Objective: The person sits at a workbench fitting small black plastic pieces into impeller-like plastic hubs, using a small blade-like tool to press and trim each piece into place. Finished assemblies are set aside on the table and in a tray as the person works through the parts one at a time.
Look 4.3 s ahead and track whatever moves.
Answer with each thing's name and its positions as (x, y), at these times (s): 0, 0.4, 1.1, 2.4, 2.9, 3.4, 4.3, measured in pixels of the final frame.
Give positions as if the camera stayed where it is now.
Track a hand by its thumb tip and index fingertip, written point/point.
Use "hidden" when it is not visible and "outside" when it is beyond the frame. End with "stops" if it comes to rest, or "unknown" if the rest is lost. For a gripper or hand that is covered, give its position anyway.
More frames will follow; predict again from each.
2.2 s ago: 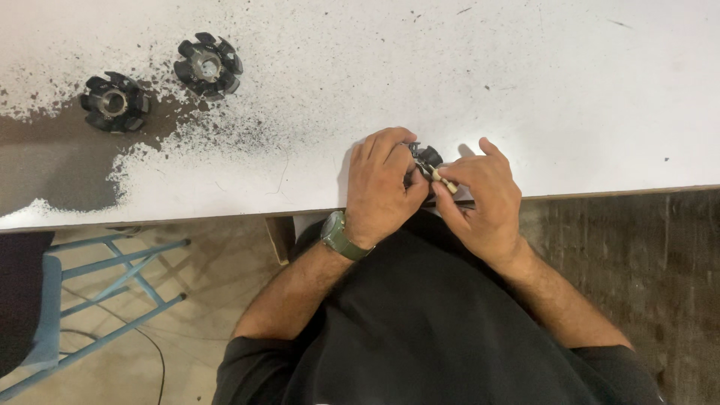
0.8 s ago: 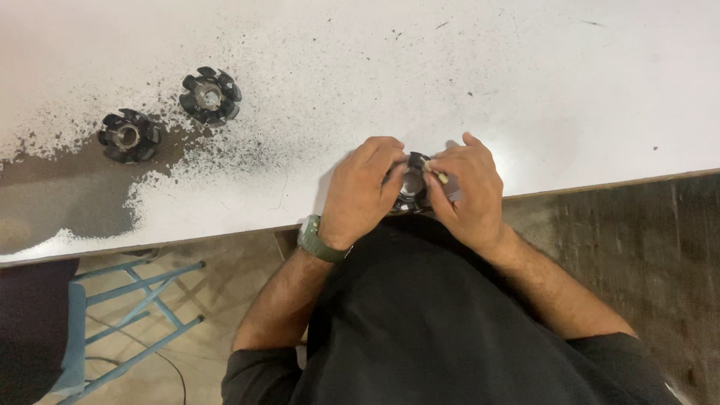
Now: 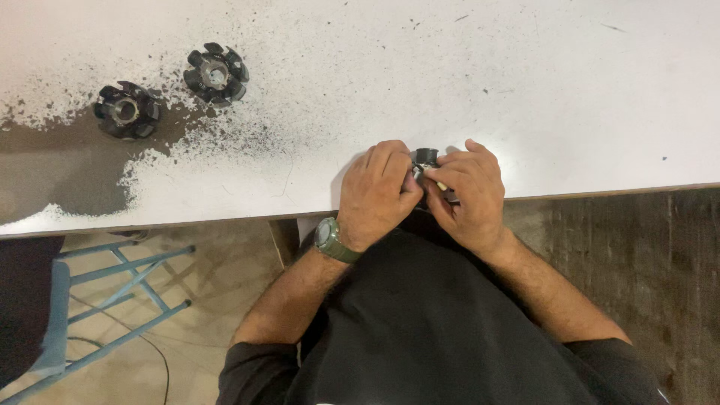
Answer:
black finned hub with metal center: (419, 175) (421, 174) (575, 50) stops
black finned hub with metal center: (216, 74) (216, 74) (240, 80) (401, 169) (403, 171) stops
small blade with tape-wrapped handle: (435, 179) (427, 170) (520, 136) (431, 166) (432, 178) stops
left hand: (408, 175)/(405, 165) (409, 175)/(407, 162) (269, 103)/(199, 61) (403, 169)/(399, 156) (401, 175)/(400, 163) stops
right hand: (426, 178)/(433, 172) (428, 174)/(429, 170) (521, 144)/(529, 134) (429, 173)/(433, 158) (428, 178)/(429, 167) stops

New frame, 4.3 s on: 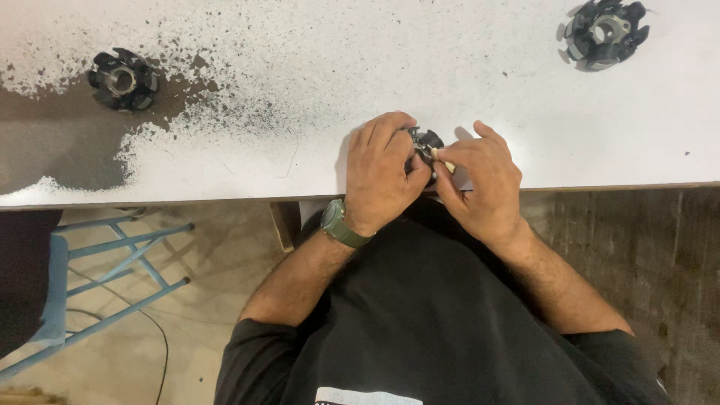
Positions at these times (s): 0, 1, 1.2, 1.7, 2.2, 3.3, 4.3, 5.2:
black finned hub with metal center: (417, 156) (413, 160) (411, 161) (416, 166) (417, 167) (557, 86) stops
black finned hub with metal center: (123, 80) (123, 80) (123, 80) (123, 80) (123, 80) (116, 81) (400, 151) (407, 151)
small blade with tape-wrapped handle: (443, 161) (452, 152) (449, 151) (433, 157) (433, 162) (530, 122) (498, 148) (435, 158)
left hand: (414, 156)/(408, 152) (404, 148)/(404, 137) (404, 158)/(405, 149) (409, 150)/(406, 142) (402, 164)/(404, 145) (137, 55)/(39, 34) (410, 201)/(379, 92) (406, 152)/(404, 141)
right hand: (436, 162)/(442, 152) (445, 152)/(452, 145) (442, 153)/(449, 142) (430, 168)/(435, 156) (429, 165)/(435, 160) (525, 124)/(531, 124) (501, 153)/(514, 145) (429, 159)/(434, 147)

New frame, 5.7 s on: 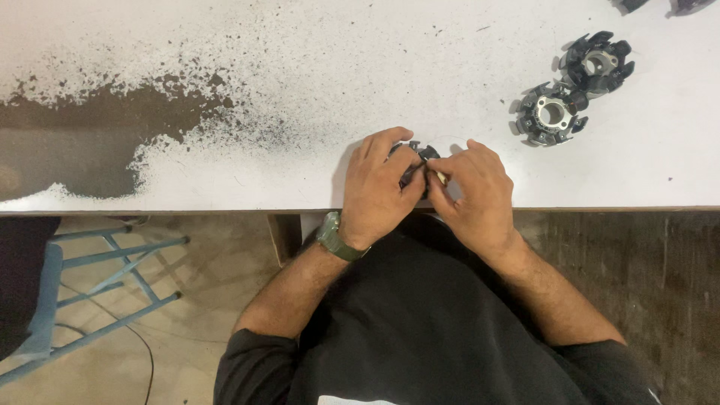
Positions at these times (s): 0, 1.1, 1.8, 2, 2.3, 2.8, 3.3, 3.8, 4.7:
black finned hub with metal center: (413, 169) (412, 173) (414, 172) (414, 173) (414, 174) (412, 176) (410, 183) (418, 187) (416, 188)
left hand: (420, 172)/(415, 163) (414, 172)/(410, 165) (418, 169)/(409, 166) (415, 170)/(409, 165) (413, 170)/(408, 164) (412, 152)/(411, 125) (397, 173)/(394, 165) (411, 169)/(410, 159) (403, 188)/(402, 176)
right hand: (431, 175)/(433, 166) (434, 177)/(437, 169) (439, 176)/(447, 170) (436, 176)/(441, 169) (434, 175)/(436, 169) (444, 182)/(451, 175) (438, 180)/(443, 171) (439, 178)/(447, 170) (427, 187)/(431, 183)

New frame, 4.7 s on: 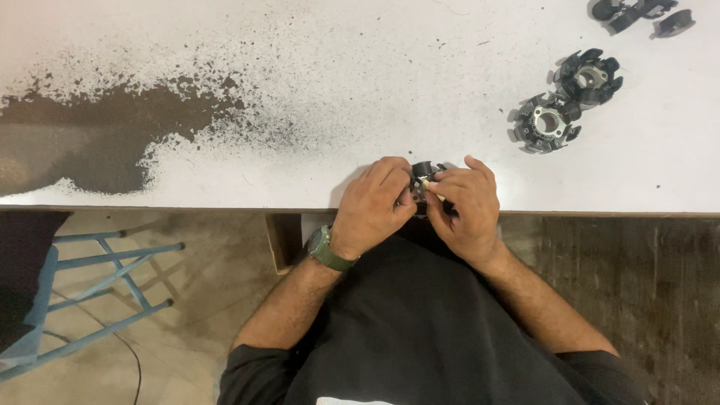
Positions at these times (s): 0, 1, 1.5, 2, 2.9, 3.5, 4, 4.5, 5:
black finned hub with metal center: (588, 78) (588, 78) (588, 78) (588, 78) (403, 179) outside outside hidden hidden
black finned hub with metal center: (547, 123) (547, 123) (547, 123) (656, 54) (406, 176) outside outside hidden hidden
black finned hub with metal center: (420, 189) (436, 184) (554, 122) (665, 44) (409, 173) outside outside hidden hidden
small blade with tape-wrapped handle: (430, 186) (428, 105) stops
left hand: (406, 190)/(406, 179) (336, 163)/(323, 146) (344, 164)/(331, 143) (346, 165)/(334, 145) (328, 164)/(318, 149) (329, 161)/(318, 147) (330, 161)/(318, 146) (370, 175)/(357, 151) (383, 252)/(378, 223)
right hand: (429, 190)/(433, 186) (419, 215)/(435, 190) (506, 144)/(548, 125) (594, 65)/(644, 53) (389, 216)/(400, 178) (626, 154)/(697, 139) (630, 152)/(653, 148) (582, 152)/(621, 139) (470, 138)/(479, 110)

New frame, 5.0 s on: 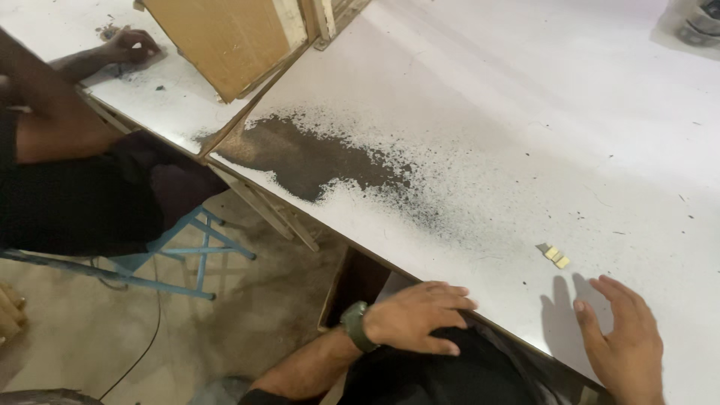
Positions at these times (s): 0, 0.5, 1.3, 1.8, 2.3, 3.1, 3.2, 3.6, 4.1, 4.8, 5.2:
small blade with tape-wrapped handle: (555, 255) (564, 264) (512, 304) hidden hidden (622, 162) (599, 137) (467, 151) (530, 260) (566, 256) (566, 256)
bunch of small black plastic pieces: outside outside outside outside outside outside outside outside outside (687, 254) (687, 243)
left hand: (455, 356)/(460, 328) (509, 379)/(529, 352) (403, 236)/(405, 222) (404, 259)/(398, 247) unknown
right hand: (579, 302)/(596, 282) (554, 269)/(571, 257) (501, 301)/(501, 297) (497, 321)/(491, 320) (515, 299)/(511, 292) (605, 159)/(617, 155) (583, 127)/(598, 122) (447, 145)/(443, 154) (508, 266)/(515, 244) (654, 246)/(692, 228) outside

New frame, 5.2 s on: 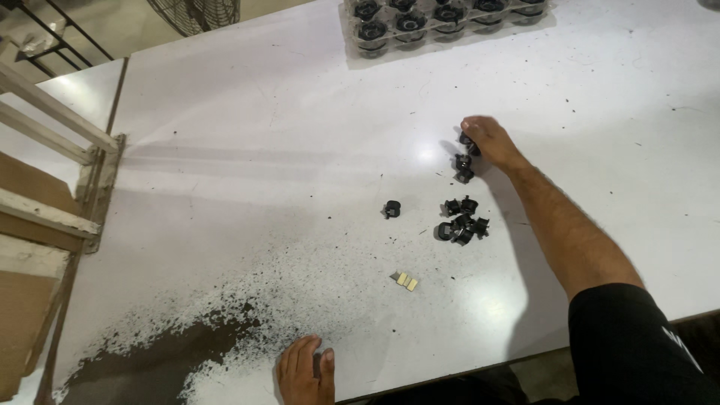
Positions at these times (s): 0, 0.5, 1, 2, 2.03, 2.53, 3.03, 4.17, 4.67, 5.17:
small blade with tape-wrapped handle: (405, 280) (405, 280) (405, 280) (405, 280) (405, 280) (405, 280) (405, 280) (393, 278) stops
bunch of small black plastic pieces: (462, 202) (431, 216) (455, 210) (529, 138) (534, 135) (570, 95) (558, 103) (570, 115) stops
left hand: (329, 344)/(319, 335) (339, 344)/(326, 338) (342, 342)/(329, 339) (328, 339)/(318, 337) (329, 338)/(319, 335) (328, 349)/(321, 350) (341, 342)/(331, 341) (342, 315)/(329, 318) unknown
right hand: (446, 119)/(451, 114) (384, 224)/(374, 198) (430, 242)/(427, 208) (493, 146)/(504, 130) (499, 141)/(511, 126) (535, 91)/(557, 79) (523, 100)/(548, 73) (402, 279)/(409, 279) (387, 281)/(398, 275) (384, 275)/(402, 271)

